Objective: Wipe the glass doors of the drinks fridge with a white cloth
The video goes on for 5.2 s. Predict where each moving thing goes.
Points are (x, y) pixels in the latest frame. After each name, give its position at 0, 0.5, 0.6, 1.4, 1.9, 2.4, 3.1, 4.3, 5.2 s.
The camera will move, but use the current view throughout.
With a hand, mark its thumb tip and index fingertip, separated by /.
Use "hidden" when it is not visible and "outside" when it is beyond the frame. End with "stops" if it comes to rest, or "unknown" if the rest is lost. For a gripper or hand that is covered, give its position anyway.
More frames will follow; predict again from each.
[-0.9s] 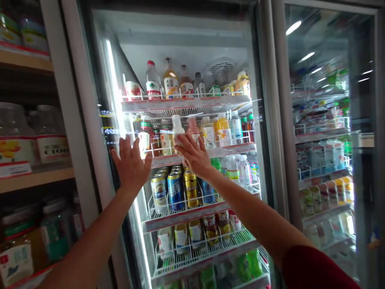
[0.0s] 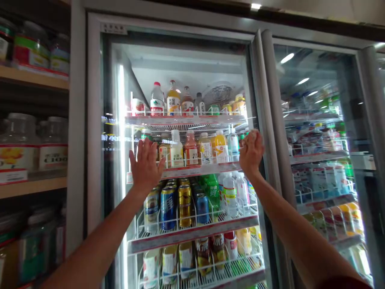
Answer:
white cloth: (252, 138) (204, 135) (176, 145) (128, 152) (171, 136) (206, 151) (232, 158) (161, 148) (176, 187)
left hand: (165, 158)/(157, 142) (155, 154)/(146, 140) (148, 154)/(139, 140) (103, 159)/(91, 142) (126, 155)/(117, 140) (183, 155)/(179, 141) (214, 159)/(212, 144) (129, 177)/(121, 160) (151, 194)/(146, 176)
right hand: (238, 149)/(240, 134) (202, 145)/(198, 133) (187, 150)/(179, 139) (135, 161)/(122, 152) (166, 156)/(158, 144) (212, 159)/(205, 148) (240, 163)/(234, 152) (159, 173)/(148, 160) (184, 191)/(172, 180)

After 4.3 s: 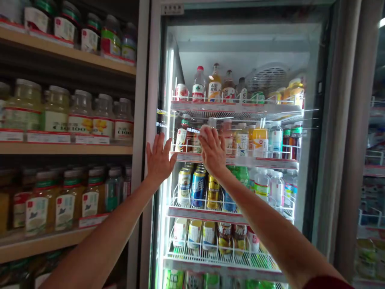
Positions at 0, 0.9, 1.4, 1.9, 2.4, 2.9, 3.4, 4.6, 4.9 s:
white cloth: (206, 132) (215, 171) (278, 159) (276, 183) (268, 166) (213, 186) (191, 171) (209, 208) (249, 191)
left hand: (177, 154)/(172, 139) (193, 172)/(191, 156) (226, 180)/(228, 164) (246, 188)/(248, 172) (232, 195)/(233, 180) (187, 192)/(185, 177) (163, 195)/(160, 180) (184, 206)/(182, 188) (211, 206)/(211, 190)
right hand: (201, 155)/(194, 141) (222, 176)/(213, 164) (264, 179)/(264, 165) (279, 191)/(275, 179) (259, 189)/(255, 177) (219, 193)/(210, 183) (191, 193)/(182, 183) (216, 210)/(206, 203) (250, 205)/(243, 194)

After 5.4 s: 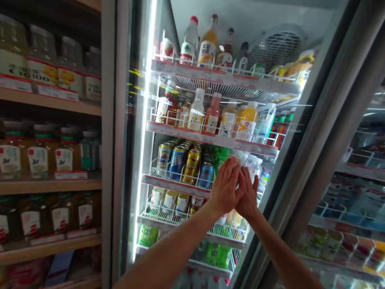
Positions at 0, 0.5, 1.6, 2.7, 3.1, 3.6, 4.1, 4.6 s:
white cloth: (236, 161) (195, 134) (133, 139) (164, 91) (152, 73) (215, 95) (257, 106) (297, 95)
left hand: (245, 186)/(242, 163) (210, 151)/(211, 135) (156, 160)/(148, 147) (183, 119)/(181, 97) (174, 93)/(173, 69) (207, 108)/(220, 93) (244, 113)/(261, 100) (285, 117)/(301, 106)
right hand: (234, 187)/(241, 172) (260, 164)/(270, 149) (238, 160)/(242, 143) (238, 160)/(242, 146) (247, 138)/(255, 123) (250, 132)/(258, 116) (279, 128)/(290, 110) (339, 122)/(368, 97)

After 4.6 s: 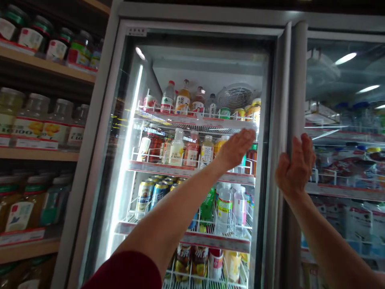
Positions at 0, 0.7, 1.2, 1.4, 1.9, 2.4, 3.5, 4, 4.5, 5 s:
white cloth: (249, 134) (208, 129) (150, 126) (165, 140) (115, 138) (133, 148) (145, 161) (198, 203) (222, 224) (246, 191)
left hand: (245, 152)/(255, 142) (203, 142)/(211, 130) (165, 143)/(165, 129) (159, 150)/(162, 137) (135, 154)/(134, 140) (139, 166)/(139, 152) (153, 186)/(158, 172) (183, 212)/(196, 206) (210, 225)/(226, 218) (237, 218)/(253, 209)
right hand: (282, 155)/(293, 137) (241, 156)/(245, 139) (211, 152)/(212, 135) (204, 153)/(203, 138) (195, 160)/(194, 146) (188, 172)/(184, 157) (196, 200)/(197, 182) (219, 212)/(216, 195) (241, 223)/(240, 205) (266, 234)/(266, 213)

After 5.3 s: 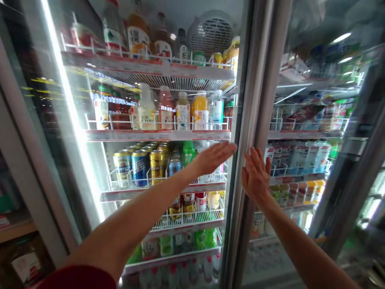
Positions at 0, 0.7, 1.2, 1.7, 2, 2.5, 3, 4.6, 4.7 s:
white cloth: (230, 149) (220, 120) (157, 132) (129, 174) (89, 162) (89, 140) (48, 101) (182, 106) (226, 102)
left hand: (219, 160)/(235, 152) (208, 132)/(224, 120) (161, 157)/(168, 145) (119, 178)/(122, 169) (95, 175)/(88, 163) (94, 153)/(85, 138) (85, 124)/(67, 100) (84, 144)/(49, 123) (85, 144)/(49, 123)
right hand: (243, 168)/(245, 152) (236, 153)/(238, 136) (198, 158)/(192, 142) (161, 170)/(148, 157) (148, 170)/(132, 157) (152, 167)/(139, 153) (157, 160)/(144, 145) (179, 122)/(176, 107) (211, 109)/(218, 94)

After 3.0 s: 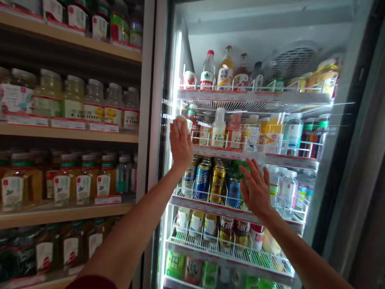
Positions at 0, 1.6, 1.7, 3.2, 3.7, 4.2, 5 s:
white cloth: (182, 124) (279, 131) (339, 130) hidden (242, 176) (218, 166) (170, 227)
left hand: (195, 140)/(193, 124) (186, 154)/(175, 138) (186, 155)/(175, 138) (179, 162)/(177, 145) (190, 183)/(183, 166) (178, 207)/(175, 191) (153, 217)/(149, 199)
right hand: (242, 179)/(239, 164) (272, 145)/(269, 132) (312, 136)/(323, 120) unknown

